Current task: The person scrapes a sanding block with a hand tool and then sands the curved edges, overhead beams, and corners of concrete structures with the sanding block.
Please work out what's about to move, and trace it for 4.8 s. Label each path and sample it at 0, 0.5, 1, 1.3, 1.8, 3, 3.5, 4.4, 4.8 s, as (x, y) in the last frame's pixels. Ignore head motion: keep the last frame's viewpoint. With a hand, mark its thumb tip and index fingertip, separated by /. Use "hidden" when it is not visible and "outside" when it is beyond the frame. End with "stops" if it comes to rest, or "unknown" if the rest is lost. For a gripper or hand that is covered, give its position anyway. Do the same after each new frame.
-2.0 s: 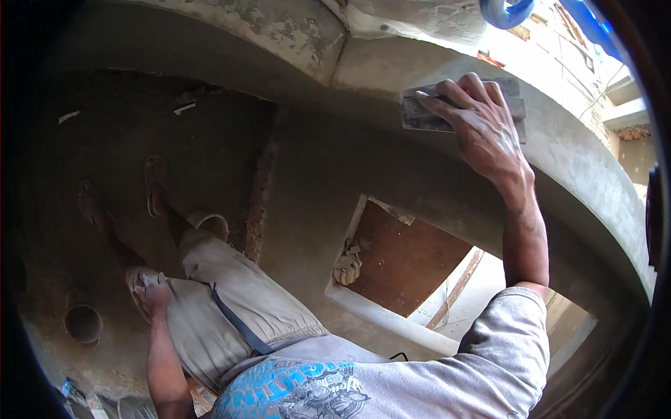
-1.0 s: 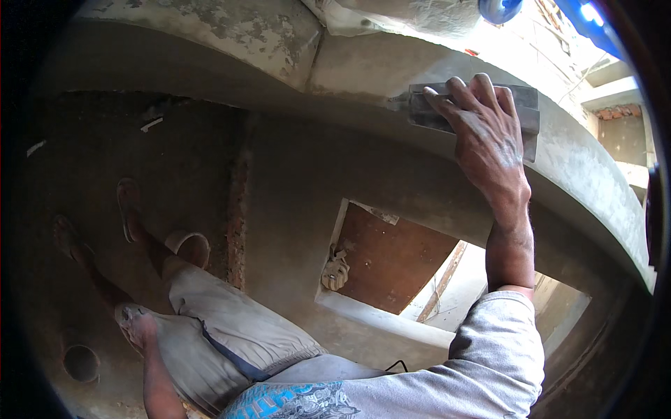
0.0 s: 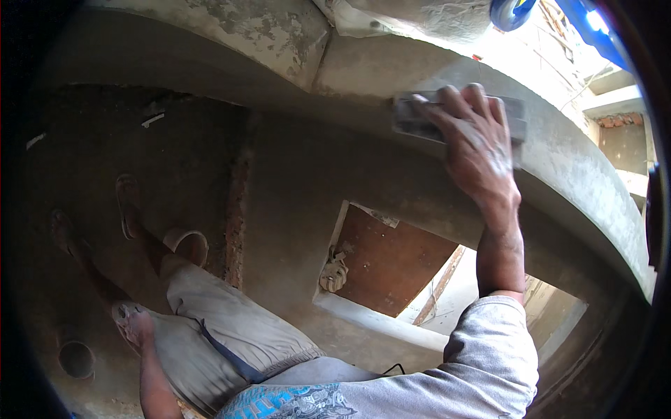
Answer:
gray rectangular sanding block: (459, 118) (440, 111) (445, 112) (497, 125) (484, 124) (459, 105) (473, 103) (389, 93) (384, 92)
right hand: (454, 129)/(426, 102) (428, 120)/(407, 103) (433, 120)/(409, 103) (487, 130)/(467, 104) (474, 133)/(454, 104) (454, 109)/(427, 87) (459, 107)/(433, 77) (377, 102)/(353, 84) (376, 102)/(349, 87)

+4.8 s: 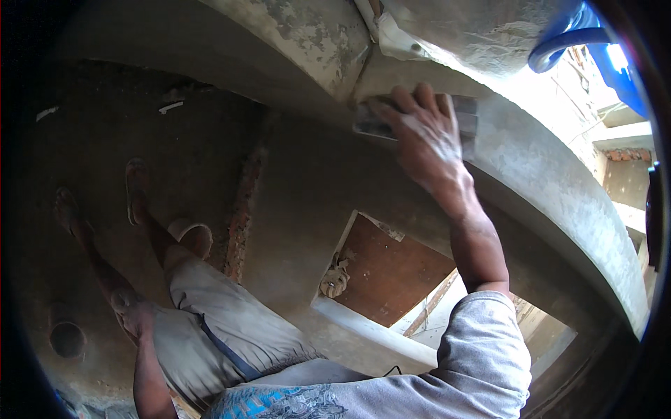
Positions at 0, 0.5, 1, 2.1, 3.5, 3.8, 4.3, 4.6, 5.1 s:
gray rectangular sanding block: (415, 118) (404, 114) (418, 110) (410, 78) (452, 130) (472, 152) (464, 141) (409, 104) (411, 92)
left hand: (141, 305)/(130, 302) (135, 303)/(117, 296) (134, 305)/(118, 297) (135, 299)/(118, 291) (138, 308)/(126, 303) (131, 303)/(120, 303) (136, 305)/(129, 305) (136, 307)/(123, 299) (139, 304)/(120, 295)
right hand: (406, 127)/(382, 108) (392, 122)/(370, 105) (413, 116)/(382, 88) (405, 84)/(374, 76) (437, 135)/(420, 107) (465, 160)/(448, 125) (455, 150)/(435, 117) (402, 115)/(373, 95) (398, 102)/(373, 82)

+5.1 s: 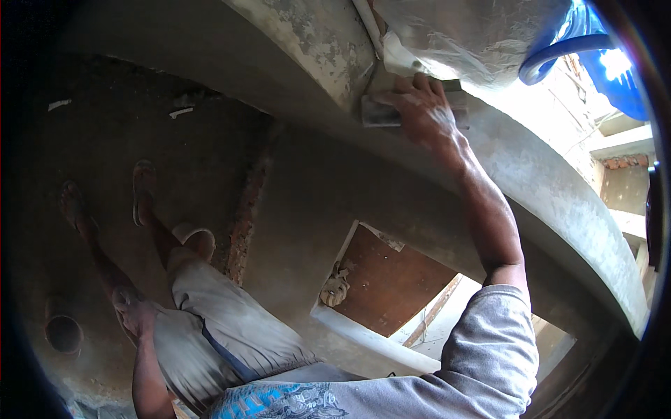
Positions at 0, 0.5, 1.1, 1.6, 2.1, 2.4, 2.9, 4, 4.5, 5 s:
gray rectangular sanding block: (413, 106) (451, 133) (485, 162) (463, 156) (502, 179) (483, 180) (506, 194) (504, 194) (500, 197) (486, 187)
left hand: (140, 302)/(122, 292) (131, 303)/(117, 296) (129, 303)/(113, 299) (129, 302)/(113, 298) (128, 302)/(112, 298) (126, 299)/(110, 294) (125, 302)/(109, 295) stops
right hand: (401, 115)/(379, 96) (447, 138)/(423, 107) (467, 160)/(451, 130) (455, 157)/(433, 127) (494, 180)/(480, 147) (481, 182)/(466, 146) (500, 199)/(489, 164) (501, 203)/(486, 167) (497, 204)/(480, 174) (483, 197)/(463, 167)

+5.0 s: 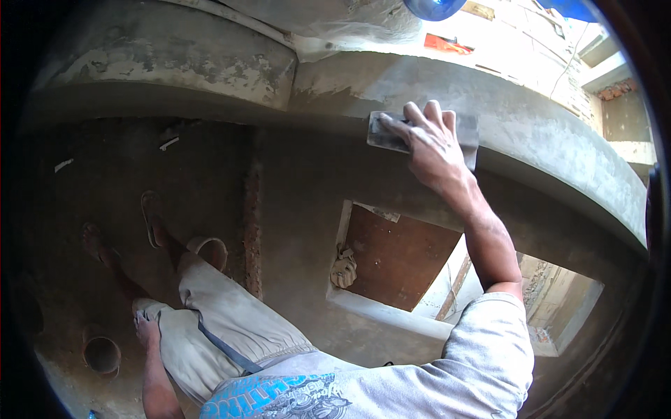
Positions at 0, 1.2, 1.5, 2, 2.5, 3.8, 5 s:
gray rectangular sanding block: (423, 133) (418, 133) (427, 113) (407, 104) (334, 105) (454, 130) (485, 142)
left hand: (149, 314)/(138, 312) (150, 313)/(138, 311) (149, 316)/(140, 315) (148, 319)/(138, 317) (151, 316)/(141, 316) (146, 317)/(137, 318) (127, 315)/(124, 316)
right hand: (423, 144)/(392, 122) (412, 141)/(382, 117) (424, 115)/(396, 84) (391, 107)/(372, 86) (328, 117)/(299, 112) (445, 120)/(427, 96) (466, 128)/(458, 106)

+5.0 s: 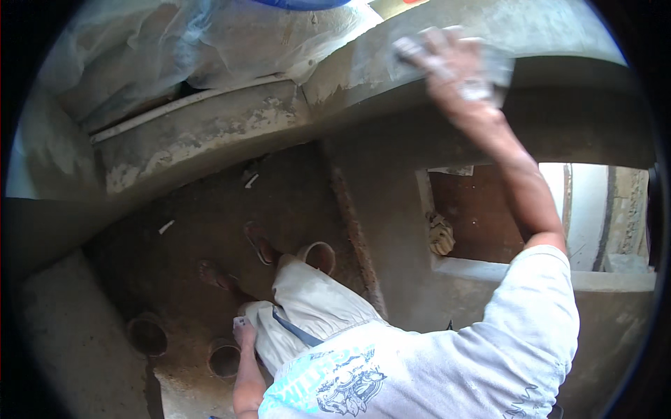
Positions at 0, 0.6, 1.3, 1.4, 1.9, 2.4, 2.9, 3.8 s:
gray rectangular sanding block: (453, 63) (389, 83) (335, 107) (329, 109) (328, 106) (338, 100) (341, 101) (319, 111)
left hand: (245, 319)/(243, 321) (213, 316)/(210, 317) (231, 324)/(224, 326) (231, 329)/(224, 332) (235, 332)/(227, 342) (223, 327)/(218, 334) (192, 332)/(188, 337) (180, 340)/(177, 347)
right hand: (428, 62)/(408, 50) (569, 95)/(587, 66) (331, 114)/(345, 109) (321, 115)/(339, 111) (324, 114)/(337, 108) (335, 108)/(348, 103) (341, 112)/(355, 109) (314, 120)/(329, 116)

